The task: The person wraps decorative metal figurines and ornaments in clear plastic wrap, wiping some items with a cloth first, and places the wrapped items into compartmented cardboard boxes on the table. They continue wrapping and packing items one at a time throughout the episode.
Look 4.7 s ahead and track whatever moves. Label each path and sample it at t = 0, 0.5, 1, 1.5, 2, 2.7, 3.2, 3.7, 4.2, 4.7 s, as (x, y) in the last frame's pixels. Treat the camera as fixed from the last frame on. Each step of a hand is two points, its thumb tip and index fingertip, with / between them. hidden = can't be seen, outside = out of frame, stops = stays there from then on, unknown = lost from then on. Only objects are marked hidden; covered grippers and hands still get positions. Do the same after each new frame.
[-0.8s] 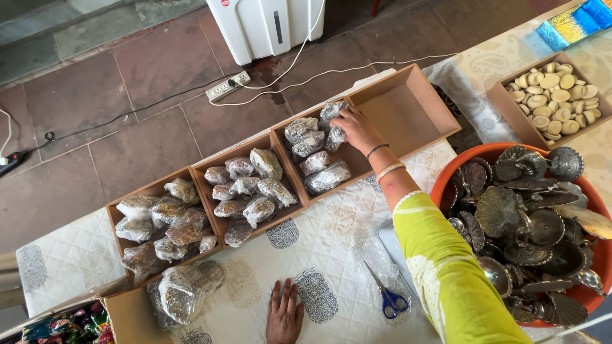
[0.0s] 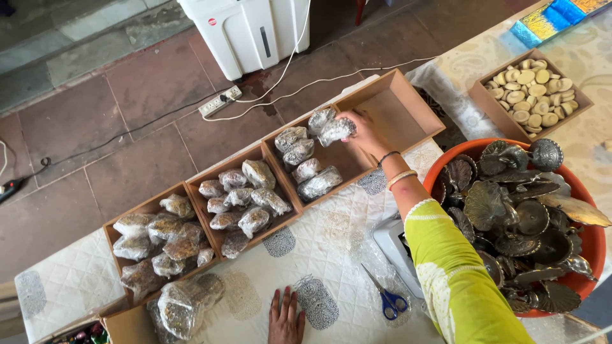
plastic-wrapped metal figurine: (337, 131) (334, 136) (327, 131) (331, 137) (326, 145) (323, 143) (331, 147) (328, 154) (331, 148) (332, 154)
right hand: (341, 141)/(337, 120) (331, 143)/(344, 126) (328, 141)/(335, 123) (335, 145)/(336, 126) (330, 154)/(327, 133) (328, 151)/(324, 131) (340, 147)/(334, 135) (333, 162)/(328, 143) (338, 163)/(327, 132) (341, 161)/(333, 142)

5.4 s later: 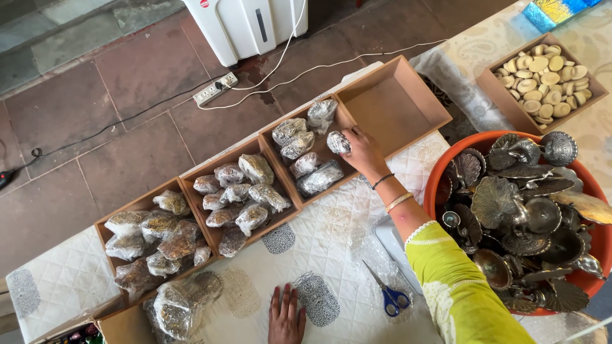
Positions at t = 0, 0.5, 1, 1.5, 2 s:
right hand: (343, 153)/(344, 134) (346, 145)/(326, 140) (344, 146)/(323, 142) (344, 158)/(326, 135) (326, 115)/(320, 90)

